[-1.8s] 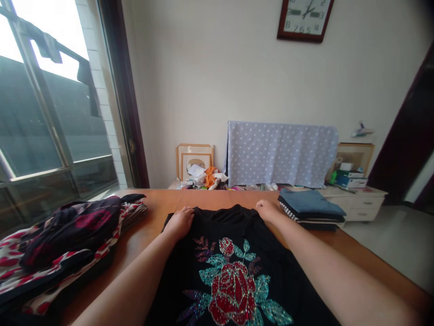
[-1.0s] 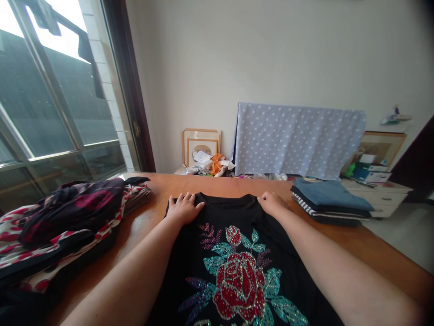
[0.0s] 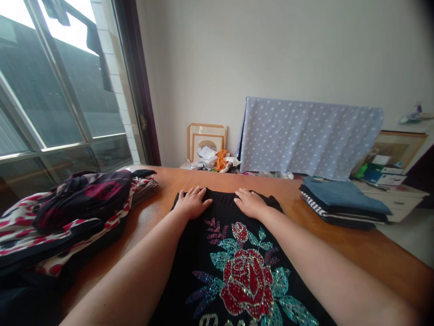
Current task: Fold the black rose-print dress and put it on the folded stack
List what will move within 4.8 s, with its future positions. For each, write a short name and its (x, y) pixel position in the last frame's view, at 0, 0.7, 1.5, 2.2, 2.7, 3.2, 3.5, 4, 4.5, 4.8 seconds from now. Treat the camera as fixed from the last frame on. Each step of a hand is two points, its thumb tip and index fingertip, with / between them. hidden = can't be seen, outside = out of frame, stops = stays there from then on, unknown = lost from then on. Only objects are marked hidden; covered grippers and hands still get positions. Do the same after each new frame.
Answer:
black rose-print dress: (243, 276) (242, 279) (230, 315) outside outside outside outside outside (238, 274) (236, 269)
left hand: (213, 200)/(207, 191) (210, 196)/(201, 201) (170, 222)/(173, 226) (139, 249)/(151, 244) outside outside outside (145, 253)/(150, 244) (186, 199)/(188, 186) (189, 203)/(188, 185)
right hand: (235, 200)/(236, 195) (258, 212)/(261, 204) (280, 241)/(270, 234) outside/(266, 283) outside outside outside (343, 286)/(323, 271) (275, 198)/(273, 188) (265, 203)/(265, 191)

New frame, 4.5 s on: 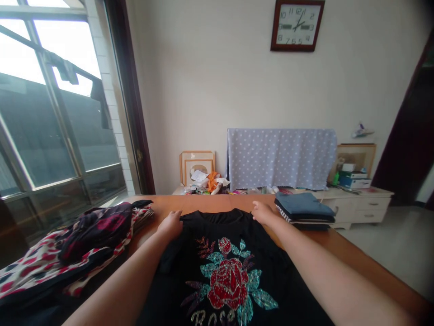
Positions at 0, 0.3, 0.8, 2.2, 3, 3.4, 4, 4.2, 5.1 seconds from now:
black rose-print dress: (227, 285) (226, 283) (228, 287) outside hidden outside outside outside outside
left hand: (180, 223)/(182, 212) (183, 226)/(182, 210) (181, 228)/(183, 225) unknown
right hand: (252, 214)/(251, 205) (247, 219)/(248, 208) (253, 221)/(250, 220) unknown

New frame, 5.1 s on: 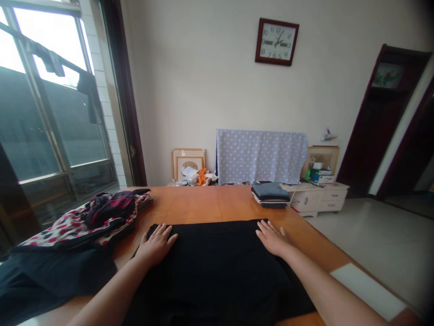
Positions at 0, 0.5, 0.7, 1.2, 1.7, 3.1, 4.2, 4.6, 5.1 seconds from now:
black rose-print dress: (218, 269) (217, 270) (217, 271) (215, 278) (213, 280) (213, 279) (212, 274) (213, 274) (216, 270)
left hand: (175, 237)/(175, 230) (170, 246)/(168, 237) (174, 265)/(173, 250) outside/(171, 320) outside (172, 299)/(176, 288) (186, 292)/(182, 265) (187, 286)/(183, 264) (180, 284)/(176, 263)
right hand: (258, 231)/(257, 223) (261, 240)/(261, 233) (265, 253)/(264, 242) (275, 282)/(275, 259) (275, 281)/(279, 257) (288, 277)/(299, 294) (277, 293)/(275, 268) (269, 275)/(270, 255) (260, 275)/(260, 255)

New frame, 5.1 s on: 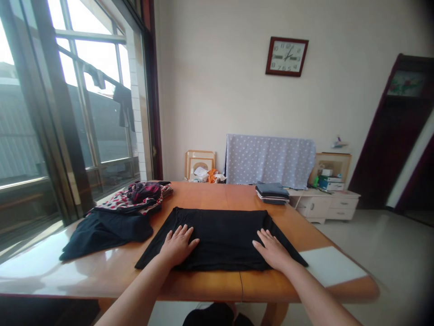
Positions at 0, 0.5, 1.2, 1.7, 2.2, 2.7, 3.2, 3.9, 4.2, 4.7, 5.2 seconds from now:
black rose-print dress: (222, 238) (224, 242) (229, 232) (231, 229) (234, 229) (234, 229) (235, 225) (233, 228) stops
left hand: (198, 242)/(194, 231) (230, 218)/(230, 216) (264, 212)/(265, 211) (267, 213)/(267, 212) (267, 212)/(266, 212) (266, 209)/(265, 208) (267, 207)/(266, 208) (266, 209)/(263, 207) (270, 212)/(270, 214) (281, 222)/(274, 214) (283, 226)/(274, 214)
right hand: (255, 244)/(257, 234) (298, 242)/(292, 237) (311, 260)/(298, 254) (315, 264)/(301, 253) (319, 261)/(316, 259) (306, 248)/(310, 254) (307, 256)/(308, 259) (308, 260)/(301, 254) (308, 260)/(298, 255) (311, 262)/(303, 260) (305, 254)/(296, 249)

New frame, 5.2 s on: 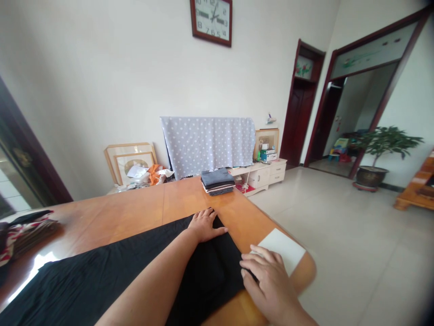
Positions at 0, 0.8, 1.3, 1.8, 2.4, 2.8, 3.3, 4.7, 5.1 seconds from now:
black rose-print dress: (149, 272) (132, 304) (128, 312) (125, 322) outside outside outside outside outside
left hand: (227, 230)/(218, 213) (172, 250)/(171, 239) outside/(94, 310) outside outside outside outside outside outside
right hand: (250, 272)/(240, 265) (249, 275)/(242, 268) (251, 275)/(248, 268) (245, 276)/(244, 267) (225, 304)/(225, 276) (227, 303)/(226, 279) (227, 303)/(224, 282) outside (218, 320)/(211, 308)

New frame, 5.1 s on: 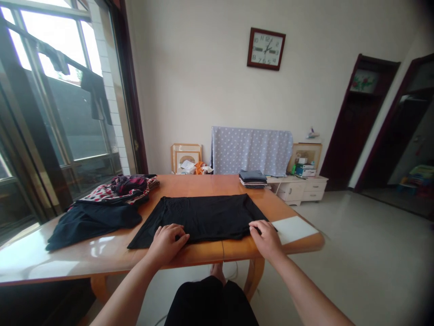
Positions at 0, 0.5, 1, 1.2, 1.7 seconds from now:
left hand: (189, 235)/(184, 241) (248, 232)/(248, 224) (260, 222)/(258, 223) (251, 218)/(255, 217) (257, 222)/(258, 217)
right hand: (254, 229)/(250, 226) (273, 228)/(271, 221) (264, 212)/(263, 209) (261, 201)/(262, 205) (261, 204)/(264, 213)

